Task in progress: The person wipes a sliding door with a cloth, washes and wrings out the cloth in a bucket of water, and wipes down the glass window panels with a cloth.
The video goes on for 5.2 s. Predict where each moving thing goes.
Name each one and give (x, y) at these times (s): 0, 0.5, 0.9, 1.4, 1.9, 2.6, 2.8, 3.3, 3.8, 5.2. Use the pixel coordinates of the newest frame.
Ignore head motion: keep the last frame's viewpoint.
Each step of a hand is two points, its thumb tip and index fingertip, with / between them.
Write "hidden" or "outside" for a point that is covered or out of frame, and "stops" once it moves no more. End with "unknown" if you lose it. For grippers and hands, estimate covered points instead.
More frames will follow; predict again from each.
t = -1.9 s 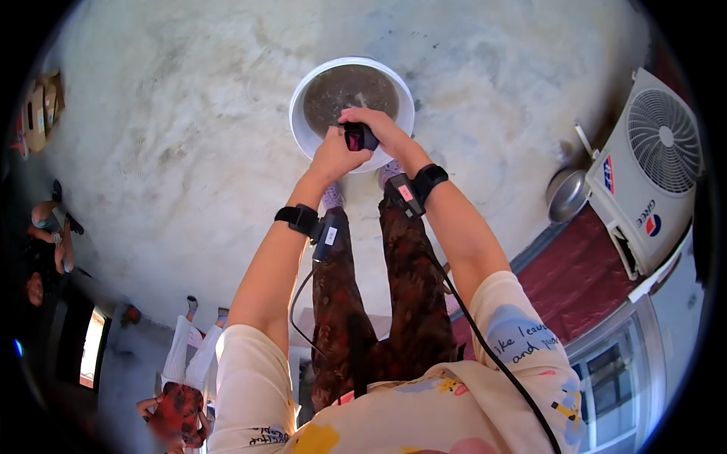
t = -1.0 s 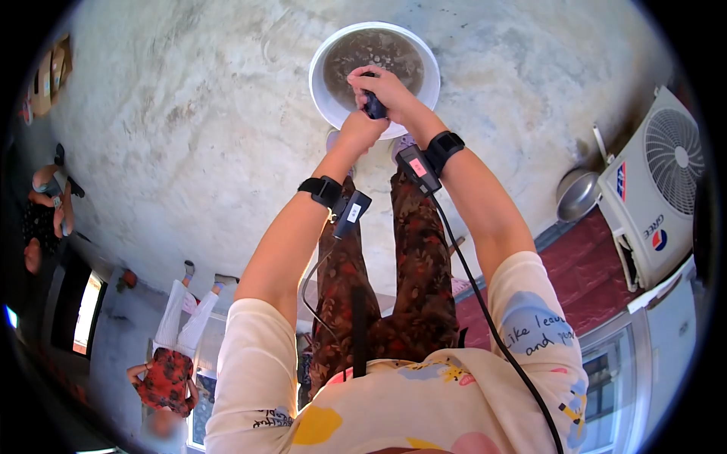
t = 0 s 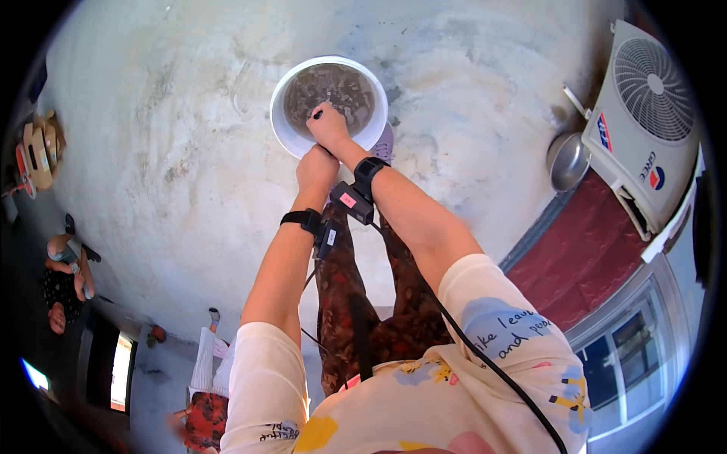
pink cloth with black trim: (318, 116) (305, 183) (473, 437) (536, 404) (557, 412) (602, 389) (610, 361) (612, 338) (618, 332) (664, 367)
left hand: (327, 159)/(322, 162) (323, 217)/(300, 193) (469, 438)/(486, 407) (548, 411)/(550, 406) (581, 404)/(577, 399) (612, 384)/(608, 379) (620, 359)/(616, 353) (631, 328)/(632, 320) (631, 324)/(632, 321) (658, 346)/(661, 347)
right hand: (303, 126)/(307, 121) (279, 187)/(296, 154) (487, 428)/(497, 420) (529, 400)/(530, 393) (553, 416)/(560, 405) (582, 398)/(596, 379) (593, 374)/(602, 359) (598, 351)/(598, 344) (602, 342)/(603, 342) (660, 358)/(665, 361)

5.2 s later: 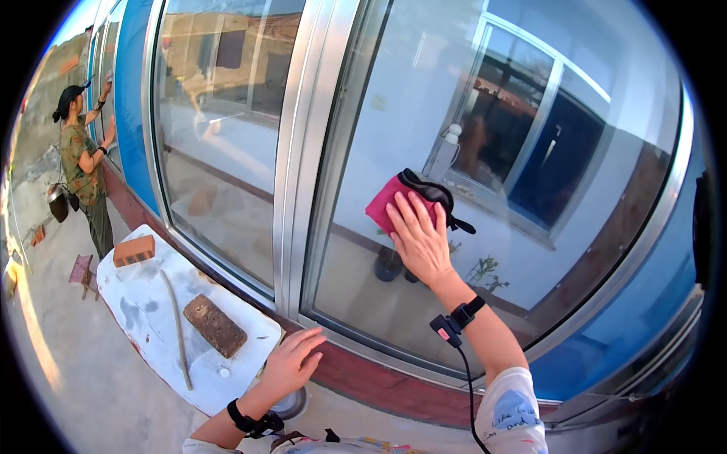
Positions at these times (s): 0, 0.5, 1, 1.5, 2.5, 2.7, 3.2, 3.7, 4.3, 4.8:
pink cloth with black trim: (407, 201) outside (296, 130) (313, 91) (308, 153) (307, 164) (287, 248) (278, 297) (291, 283) (301, 323)
left hand: (316, 357)/(318, 340) (255, 267)/(257, 248) unknown
right hand: (391, 248)/(383, 221) outside (302, 135)/(285, 107) (295, 141)/(294, 106) (400, 330)/(392, 324) (386, 341)/(378, 335) (385, 393)/(377, 382) (380, 420)/(373, 413) (395, 427)/(390, 421) (394, 429)/(387, 423)

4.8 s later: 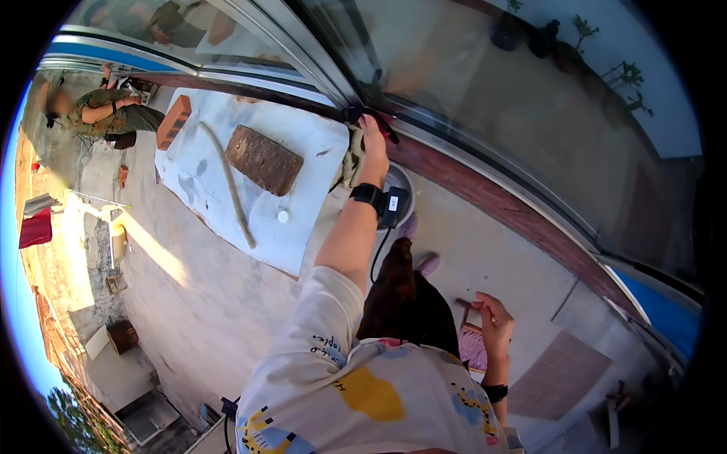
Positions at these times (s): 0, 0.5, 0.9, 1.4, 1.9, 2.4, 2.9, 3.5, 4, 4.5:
pink cloth with black trim: (370, 119) (366, 115) (383, 104) hidden hidden hidden hidden hidden hidden hidden
left hand: (364, 112)/(365, 112) (351, 103)/(356, 104) (385, 103)/(375, 99) unknown
right hand: (484, 308)/(479, 297) (495, 307)/(490, 296) (490, 292)/(485, 281) (506, 292)/(500, 282) (518, 289)/(515, 270) (494, 272)/(493, 253) (508, 270)/(512, 250) (528, 266)/(530, 249) (656, 308)/(662, 294) unknown

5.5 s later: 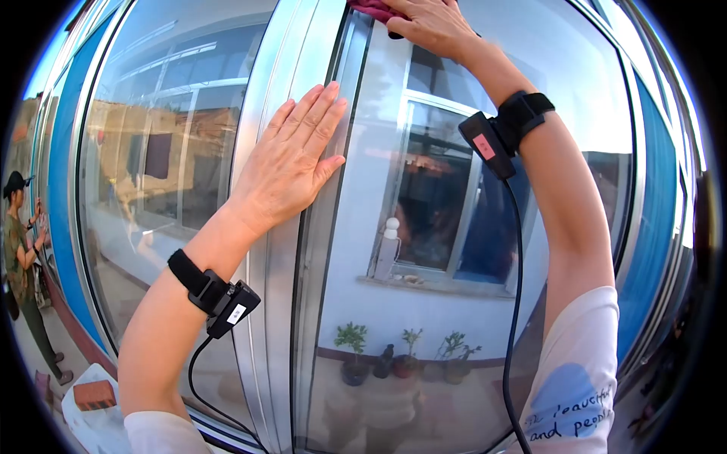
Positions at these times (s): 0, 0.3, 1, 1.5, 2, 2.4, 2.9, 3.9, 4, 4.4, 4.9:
pink cloth with black trim: (381, 9) (368, 20) (588, 66) (486, 70) (577, 114) (595, 110) (626, 146) (613, 110) (613, 181) (623, 179) (567, 306)
left hand: (341, 160)/(344, 100) (347, 166)/(344, 100) (354, 179)/(346, 108) (345, 174)/(343, 108) (353, 166)/(353, 101) (461, 139)/(460, 73) (424, 118)/(402, 61) (428, 117)/(415, 63) (425, 115)/(411, 60) (415, 119)/(411, 70) (417, 168)/(424, 120)
right hand: (397, 38)/(371, 12) (371, 25)/(362, 1) (554, 39)/(571, 32) (508, 91)/(521, 57) (532, 93)/(547, 69) (602, 123)/(606, 94) (618, 155)/(626, 124) (600, 147)/(603, 109) (601, 238)/(605, 197) (618, 181)/(624, 147) (550, 353)/(554, 330)

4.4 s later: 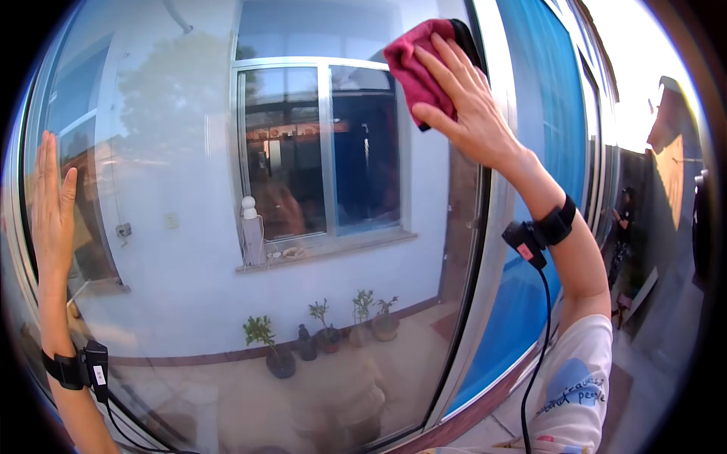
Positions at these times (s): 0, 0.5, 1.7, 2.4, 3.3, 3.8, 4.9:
pink cloth with black trim: (432, 70) (395, 277) (72, 194) (177, 372) (344, 334) (395, 255) (453, 172)
left hand: (70, 175)/(54, 138) (81, 220)/(69, 177) (61, 265)/(45, 232) (185, 389)/(157, 358) (337, 299)/(335, 240) (406, 311)/(417, 264) (446, 180)/(457, 140)
right hand: (415, 75)/(424, 23) (387, 342)/(374, 317) (77, 174)/(65, 147) (201, 394)/(176, 380) (371, 318)/(352, 294) (425, 320)/(414, 303) (465, 197)/(470, 183)

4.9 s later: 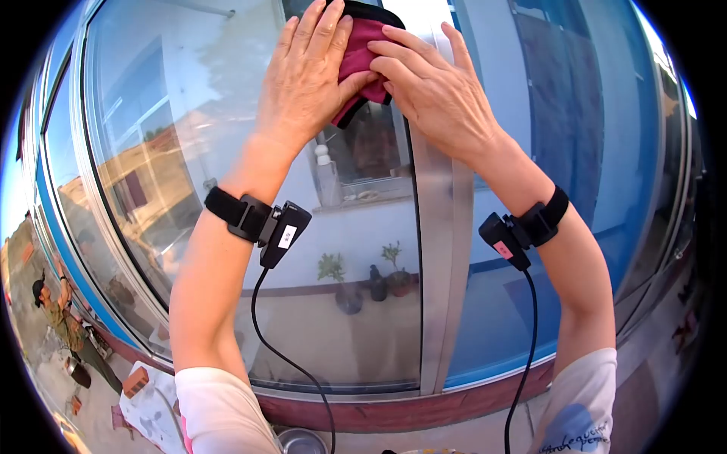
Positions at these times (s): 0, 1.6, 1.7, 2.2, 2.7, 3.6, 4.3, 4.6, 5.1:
pink cloth with black trim: (354, 62) (266, 161) (294, 289) (259, 308) (233, 322) (227, 303) (210, 268) (274, 174) (360, 322)
left hand: (367, 76)/(351, 25) (295, 234)/(283, 175) (298, 322)/(305, 289) (184, 91)/(168, 49) (242, 339)/(240, 317) (228, 324)/(224, 296) (232, 300)/(214, 266) (249, 149)/(237, 101) (361, 347)/(373, 321)
right hand: (389, 90)/(376, 68) (320, 254)/(296, 217) (336, 337)/(314, 310) (172, 94)/(176, 64) (252, 336)/(235, 322) (167, 451)/(172, 447) (237, 412)/(227, 409) (258, 290)/(254, 276) (384, 300)/(383, 284)

